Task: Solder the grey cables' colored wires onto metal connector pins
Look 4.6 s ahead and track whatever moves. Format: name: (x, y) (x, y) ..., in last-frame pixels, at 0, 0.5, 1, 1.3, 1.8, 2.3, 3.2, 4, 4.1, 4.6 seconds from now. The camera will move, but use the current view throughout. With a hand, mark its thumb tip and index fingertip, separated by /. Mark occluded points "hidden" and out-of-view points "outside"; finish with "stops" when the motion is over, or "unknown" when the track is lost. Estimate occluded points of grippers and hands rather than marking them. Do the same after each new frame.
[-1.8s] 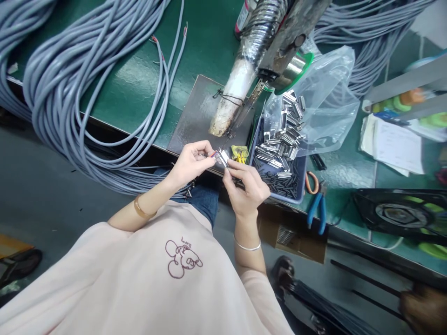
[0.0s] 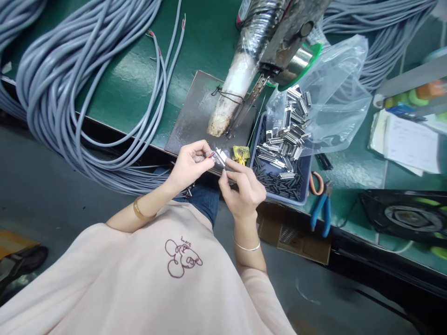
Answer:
metal multi-pin connector: (220, 157) (219, 175) (217, 178) (220, 176) (221, 175) (220, 176) (214, 171) (211, 172) (214, 173) (205, 164)
grey cable with colored wires: (206, 156) (204, 173) (206, 181) (208, 178) (206, 175) (207, 177) (204, 182) (200, 179) (200, 178) (191, 172)
left hand: (218, 161)/(208, 161) (212, 179)/(207, 170) (219, 192)/(210, 180) (219, 186)/(209, 178) (218, 180)/(214, 170) (217, 181)/(215, 173) (212, 187)/(206, 181) (214, 185)/(201, 177) (213, 185)/(200, 177) (201, 178)/(186, 170)
right hand: (224, 170)/(221, 178) (237, 176)/(236, 182) (220, 177)/(217, 181) (225, 175)/(221, 181) (220, 182)/(215, 169) (219, 179)/(216, 167) (210, 187)/(209, 187) (233, 184)/(233, 180) (236, 182)/(237, 183) (251, 191)/(253, 193)

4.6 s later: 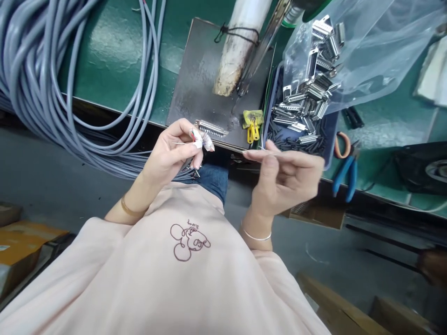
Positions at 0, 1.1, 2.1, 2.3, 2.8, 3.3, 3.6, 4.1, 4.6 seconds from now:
metal multi-pin connector: (212, 129) (229, 133) (231, 114) (230, 124) (233, 136) (204, 156) (220, 146) (228, 133) (229, 123)
grey cable with colored wires: (196, 142) (213, 138) (214, 121) (214, 126) (215, 138) (186, 160) (206, 155) (212, 138) (214, 129)
left hand: (209, 146)/(190, 142) (231, 141)/(212, 141) (227, 122)/(216, 123) (230, 129)/(215, 129) (230, 146)/(214, 144) (184, 168)/(181, 163) (216, 159)/(200, 155) (227, 136)/(211, 138) (228, 129)/(213, 130)
right hand: (270, 155)/(272, 157) (236, 144)/(236, 152) (233, 128)/(235, 137) (242, 130)/(242, 138) (300, 138)/(294, 151) (263, 169)/(271, 165) (227, 158)/(229, 161) (237, 143)/(237, 149) (234, 137)/(235, 145)

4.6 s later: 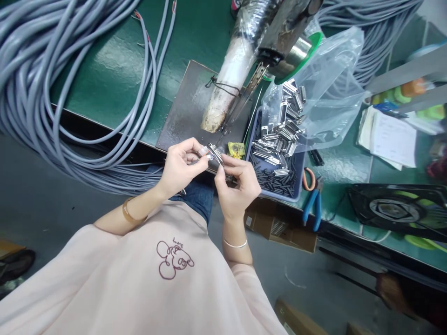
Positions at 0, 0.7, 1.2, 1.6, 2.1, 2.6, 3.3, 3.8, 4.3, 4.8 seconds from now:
right hand: (219, 167)/(220, 174) (221, 160)/(221, 166) (220, 160)/(220, 166) (221, 163)/(221, 170) (222, 162)/(222, 170) (218, 160)/(220, 170) (216, 159)/(217, 166) (217, 157)/(217, 164) (217, 159)/(219, 166) (213, 163)/(213, 171)

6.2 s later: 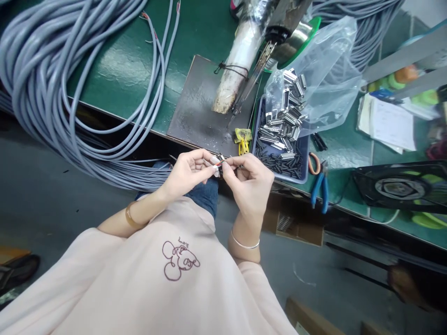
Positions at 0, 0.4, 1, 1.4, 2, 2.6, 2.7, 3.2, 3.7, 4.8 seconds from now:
metal multi-pin connector: (221, 159) (227, 160) (227, 169) (229, 171) (219, 152) (221, 146) (221, 143) (225, 132) (228, 127) (226, 126)
grey cable with colored wires: (212, 168) (210, 165) (208, 170) (214, 182) (207, 154) (209, 151) (208, 147) (212, 137) (216, 133) (212, 137)
left hand: (226, 172)/(218, 166) (221, 164)/(212, 159) (216, 171)/(202, 167) (222, 189)/(216, 190) (221, 154)/(205, 154) (223, 153)/(208, 152) (222, 148)/(209, 149) (220, 137)/(213, 140) (225, 132)/(216, 136) (218, 136)/(218, 140)
right hand: (224, 162)/(223, 168) (212, 171)/(208, 174) (209, 178)/(209, 173) (227, 176)/(225, 183) (256, 175)/(265, 166) (224, 156)/(223, 159) (225, 153)/(225, 157) (229, 142)/(230, 149) (229, 138)/(230, 144) (227, 137)/(228, 141)

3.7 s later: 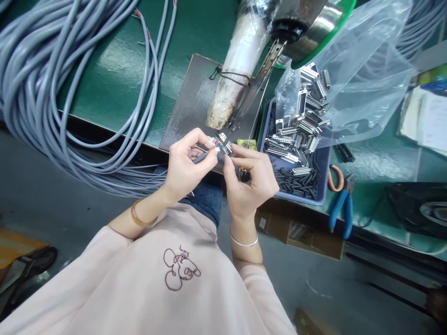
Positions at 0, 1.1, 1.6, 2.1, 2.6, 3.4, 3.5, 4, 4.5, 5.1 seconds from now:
metal multi-pin connector: (225, 144) (223, 143) (222, 157) (213, 173) (217, 155) (222, 140) (222, 140) (223, 143) (219, 147) (228, 178)
grey cable with colored wires: (210, 151) (206, 154) (204, 169) (195, 180) (204, 163) (206, 152) (206, 152) (207, 153) (205, 157) (209, 179)
left hand: (221, 150)/(210, 155) (214, 153)/(213, 159) (211, 176)/(212, 167) (201, 189)/(192, 182) (218, 166)/(206, 165) (216, 151)/(209, 154) (216, 151)/(209, 154) (217, 154)/(210, 156) (215, 157)/(208, 159) (219, 187)/(220, 169)
right hand: (226, 157)/(226, 164) (223, 155)/(224, 161) (230, 165)/(229, 172) (241, 193)/(242, 192) (224, 171)/(223, 178) (228, 160)/(227, 167) (227, 159)/(227, 166) (226, 158)/(225, 163) (224, 162)/(224, 170) (235, 178)/(238, 188)

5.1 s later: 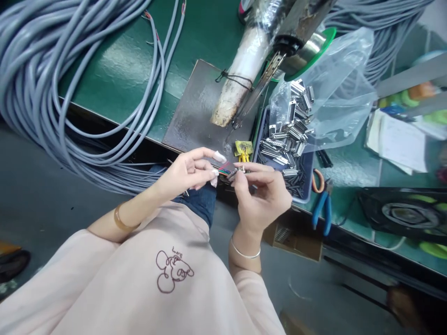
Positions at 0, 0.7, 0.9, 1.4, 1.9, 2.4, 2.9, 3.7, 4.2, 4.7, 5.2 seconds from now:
metal multi-pin connector: (230, 171) (231, 174) (234, 174) (221, 165) (218, 167) (216, 166) (217, 153) (224, 142) (225, 142) stops
grey cable with colored wires: (212, 172) (215, 176) (216, 175) (207, 168) (203, 172) (204, 173) (205, 160) (211, 149) stops
left hand: (221, 179)/(222, 164) (229, 181)/(215, 178) (228, 179)/(218, 176) (223, 174)/(210, 170) (209, 182)/(200, 174) (218, 179)/(207, 177) (218, 162)/(207, 162) (222, 151)/(212, 149) (222, 150)/(213, 149) (222, 148)/(212, 146) (221, 148)/(215, 145)
right hand: (236, 172)/(238, 181) (247, 194)/(252, 191) (231, 182)/(235, 188) (227, 173)/(227, 180) (223, 177)/(224, 185) (224, 173)/(224, 178) (222, 167)/(221, 171) (226, 155)/(227, 161) (228, 154)/(229, 158) (225, 153)/(226, 160) (225, 151)/(225, 156)

